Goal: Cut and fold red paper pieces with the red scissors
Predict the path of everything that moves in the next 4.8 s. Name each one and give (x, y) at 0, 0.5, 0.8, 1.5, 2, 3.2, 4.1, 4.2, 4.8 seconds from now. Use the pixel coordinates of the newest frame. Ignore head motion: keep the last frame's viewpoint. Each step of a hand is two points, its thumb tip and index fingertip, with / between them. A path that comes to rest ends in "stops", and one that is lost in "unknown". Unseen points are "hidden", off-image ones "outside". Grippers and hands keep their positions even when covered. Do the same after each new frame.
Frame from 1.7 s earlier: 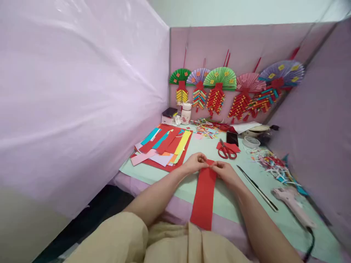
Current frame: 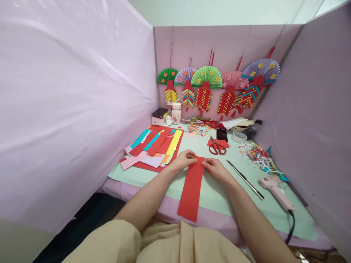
long red paper strip: (192, 188) (192, 189) (192, 187) (196, 188) (197, 186) (197, 186) (210, 170) (212, 150) (217, 148)
left hand: (198, 162)/(196, 158) (199, 164)/(198, 158) (200, 161)/(197, 157) (201, 162)/(195, 158) (196, 161)/(196, 154) (199, 160)/(195, 162) (195, 151)/(192, 153) (191, 148)/(188, 148) (199, 154)/(195, 156)
right hand: (201, 163)/(204, 167) (200, 163)/(202, 167) (200, 162)/(201, 166) (201, 163)/(204, 166) (203, 161)/(204, 165) (203, 160)/(206, 165) (209, 153)/(204, 158) unknown

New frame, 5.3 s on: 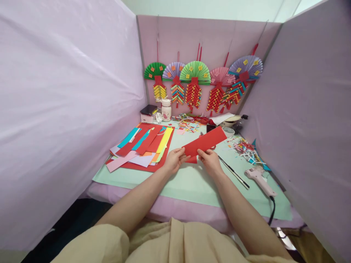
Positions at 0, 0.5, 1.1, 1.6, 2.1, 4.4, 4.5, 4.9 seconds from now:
long red paper strip: (205, 142) (207, 141) (206, 140) (201, 133) (197, 133) (188, 131) (190, 132) (199, 134)
left hand: (186, 147)/(184, 152) (188, 148)/(186, 150) (187, 148)/(187, 149) (191, 153)/(190, 154) (190, 154)/(187, 159) (185, 149)/(185, 153) unknown
right hand: (198, 149)/(202, 155) (200, 149)/(204, 155) (200, 149)/(204, 155) (192, 155)/(190, 152) (193, 155)/(198, 157) unknown

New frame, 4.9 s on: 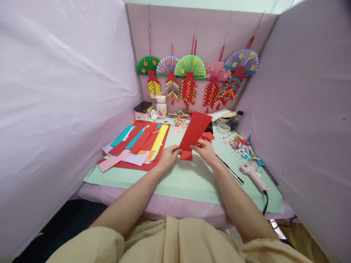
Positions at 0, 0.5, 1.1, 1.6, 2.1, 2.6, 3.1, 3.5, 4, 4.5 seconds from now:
long red paper strip: (194, 131) (187, 162) (187, 159) (185, 147) (183, 149) stops
left hand: (180, 150)/(182, 153) (174, 150)/(179, 145) (173, 160)/(181, 161) (180, 155)/(177, 161) (179, 155)/(177, 147) (180, 156)/(178, 146) (180, 157)/(179, 148) (180, 157)/(179, 148) (180, 157)/(178, 148) (181, 157)/(182, 160)
right hand: (191, 146)/(189, 143) (188, 154)/(185, 155) (190, 162)/(186, 162) (189, 155)/(191, 161) (189, 155)/(191, 159) (188, 156)/(190, 159) (188, 156)/(191, 159) (188, 156)/(191, 159) (188, 156)/(192, 159) (195, 150)/(195, 148)

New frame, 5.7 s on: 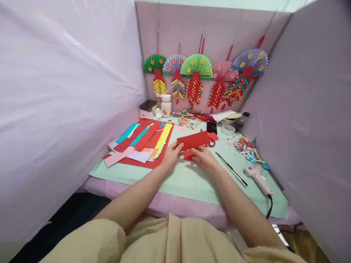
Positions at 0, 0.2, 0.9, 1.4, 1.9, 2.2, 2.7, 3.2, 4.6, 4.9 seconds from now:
left hand: (184, 143)/(186, 142) (189, 147)/(189, 144) (188, 147)/(187, 149) (187, 148)/(186, 149) (189, 152)/(187, 154) (189, 152)/(186, 155) (189, 152)/(188, 155) (190, 153)/(188, 156) (186, 146)/(186, 147) (186, 146)/(187, 147)
right hand: (191, 150)/(191, 146) (193, 147)/(193, 142) (193, 147)/(193, 146) (194, 147)/(195, 146) (195, 147)/(197, 147) (195, 147)/(197, 148) (196, 146)/(198, 148) (195, 147)/(199, 150) (196, 147)/(198, 147) (196, 146)/(198, 146)

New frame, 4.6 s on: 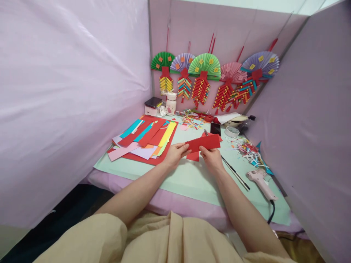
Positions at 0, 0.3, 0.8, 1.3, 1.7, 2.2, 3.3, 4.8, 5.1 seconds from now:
long red paper strip: (203, 143) (204, 143) (204, 143) (203, 144) (192, 143) (193, 141) (193, 144) (196, 146) (196, 147)
left hand: (191, 145)/(191, 147) (191, 145)/(192, 146) (189, 143)/(191, 146) (190, 151)/(188, 151) (192, 155)/(190, 158) (193, 152)/(192, 157) (192, 149)/(190, 152) (196, 156)/(194, 161) (195, 158)/(193, 162)
right hand: (200, 147)/(202, 148) (201, 146)/(202, 146) (201, 146)/(202, 147) (200, 148)/(199, 145) (196, 151)/(194, 149) (193, 154)/(190, 152) (193, 155)/(190, 156) (201, 146)/(201, 149) (200, 146)/(201, 150)

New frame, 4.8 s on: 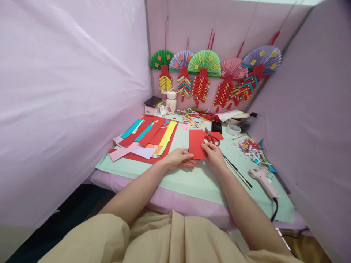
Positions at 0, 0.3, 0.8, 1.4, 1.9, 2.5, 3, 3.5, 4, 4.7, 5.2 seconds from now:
long red paper strip: (197, 145) (196, 145) (197, 145) (201, 145) (193, 147) (194, 150) (195, 150) (195, 151) stops
left hand: (196, 155)/(195, 160) (196, 157)/(194, 161) (197, 157)/(195, 162) (190, 152)/(189, 156) (190, 146)/(193, 146) (191, 148)/(194, 147) (195, 150)/(199, 147) (195, 151)/(200, 149) (196, 152)/(200, 151) (196, 152)/(199, 155) (196, 154)/(195, 160)
right hand: (202, 144)/(202, 148) (201, 144)/(202, 149) (201, 144)/(202, 148) (199, 147)/(199, 147) (198, 146)/(199, 147) (197, 149)/(196, 148) stops

